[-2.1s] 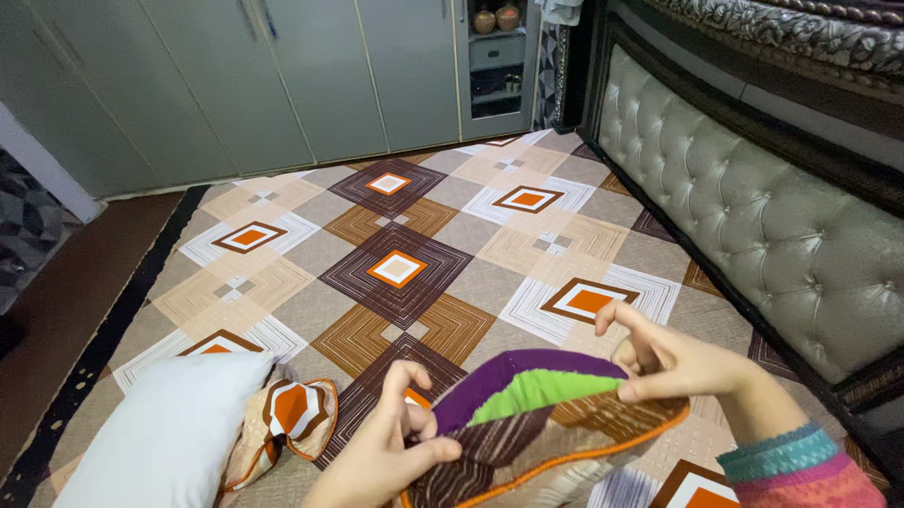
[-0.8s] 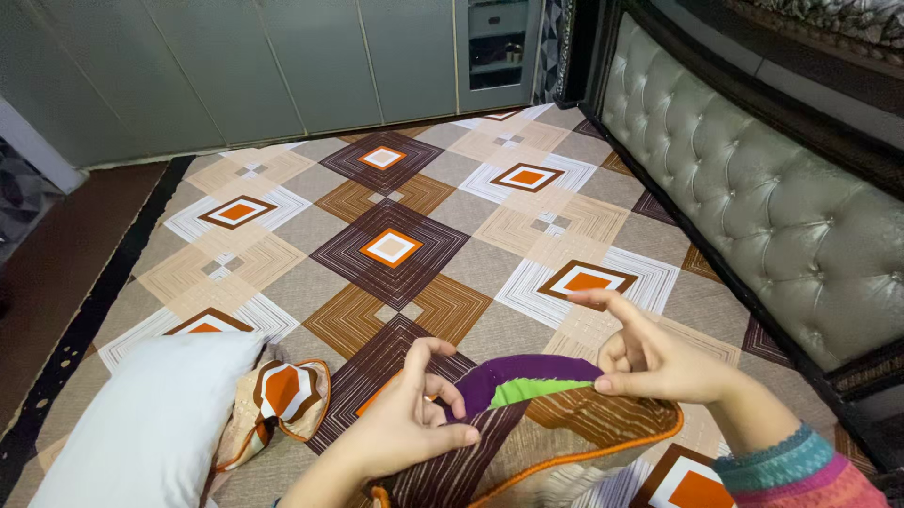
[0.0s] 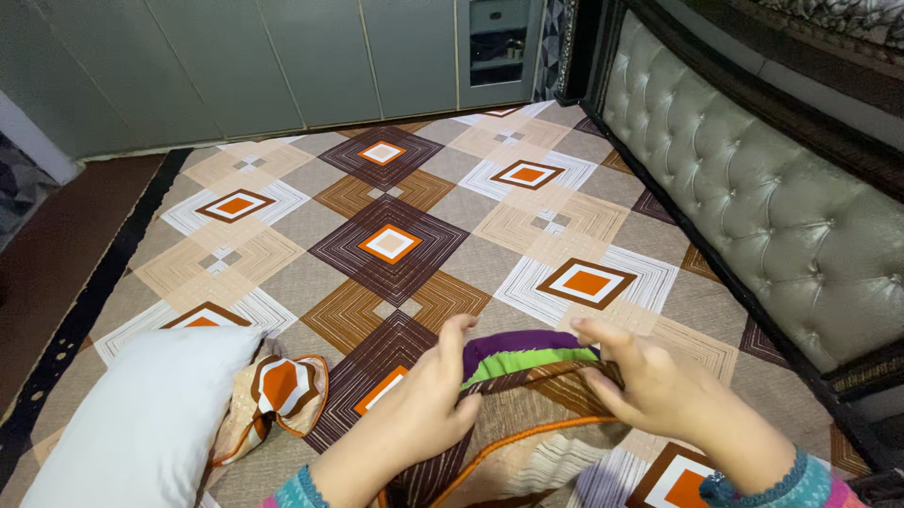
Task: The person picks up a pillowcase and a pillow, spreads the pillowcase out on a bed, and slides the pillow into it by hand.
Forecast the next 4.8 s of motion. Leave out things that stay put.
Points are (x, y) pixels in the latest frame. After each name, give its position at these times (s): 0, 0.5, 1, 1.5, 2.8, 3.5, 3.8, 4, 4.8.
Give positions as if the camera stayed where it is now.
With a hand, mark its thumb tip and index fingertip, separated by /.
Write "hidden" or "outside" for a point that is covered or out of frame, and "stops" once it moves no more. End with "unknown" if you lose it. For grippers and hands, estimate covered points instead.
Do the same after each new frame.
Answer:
pillow in patterned orange-trimmed pillowcase: (525, 432) (560, 447) (573, 462) (565, 469) (548, 485) (534, 469) (537, 465) (535, 459) (482, 311)
left hand: (478, 392)/(470, 317) (524, 427)/(523, 388) (532, 483)/(533, 407) (536, 464)/(540, 388) (452, 500)/(478, 432) (414, 499)/(417, 446) outside/(398, 468) (382, 480)/(387, 438) (265, 245)/(195, 244)
right hand: (588, 376)/(583, 319) (595, 400)/(551, 336) (652, 457)/(595, 384) (607, 429)/(559, 358) (612, 481)/(572, 424) (710, 493)/(646, 387) (691, 466)/(666, 388) (687, 451)/(659, 373) (715, 211)/(790, 197)

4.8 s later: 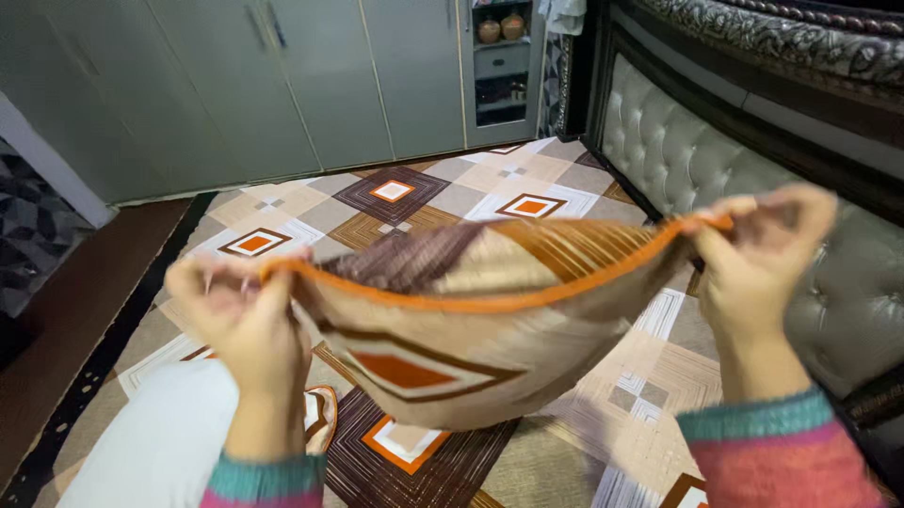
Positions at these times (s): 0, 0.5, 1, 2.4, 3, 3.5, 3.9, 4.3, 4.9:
pillow in patterned orange-trimmed pillowcase: (480, 322) (488, 351) (533, 460) (539, 480) (547, 481) (541, 450) (528, 449) (517, 386) (513, 356)
left hand: (281, 263)/(220, 264) (316, 305)/(277, 299) (322, 484)/(342, 460) (444, 440)/(478, 380) (431, 460)/(440, 431) (406, 421)/(390, 405) (382, 463)/(375, 439) (361, 345)/(358, 344) (347, 354)/(340, 355)
right hand: (699, 224)/(766, 209) (683, 236)/(733, 210) (727, 463)/(719, 425) (622, 437)/(578, 389) (648, 442)/(610, 398) (700, 412)/(617, 328) (703, 459)/(674, 355) (702, 316)/(739, 270) (692, 289)/(728, 235)

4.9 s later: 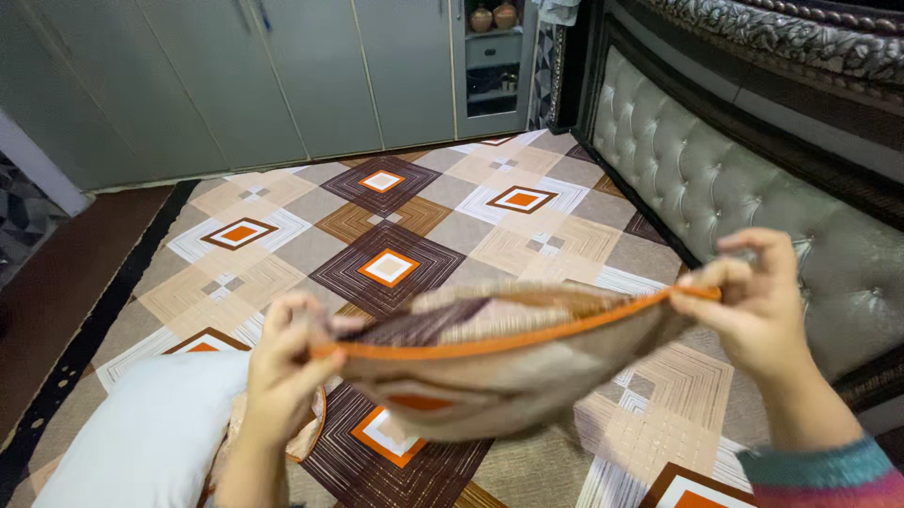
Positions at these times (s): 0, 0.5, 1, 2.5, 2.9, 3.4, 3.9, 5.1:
pillow in patterned orange-trimmed pillowcase: (508, 361) (550, 465) (545, 477) (527, 480) (525, 473) (531, 468) (530, 461) (566, 315)
left hand: (340, 360)/(332, 361) outside (459, 461)/(475, 455) (417, 470)/(445, 443) (442, 406)/(450, 394) (428, 379)/(455, 340) (360, 490)/(362, 463) (397, 262)/(398, 258)
right hand: (684, 293)/(720, 241) (742, 506)/(690, 432) (595, 467)/(540, 421) (591, 460)/(541, 426) (591, 466)/(528, 408) (599, 438)/(531, 396) (743, 507)/(692, 391) (857, 250)/outside

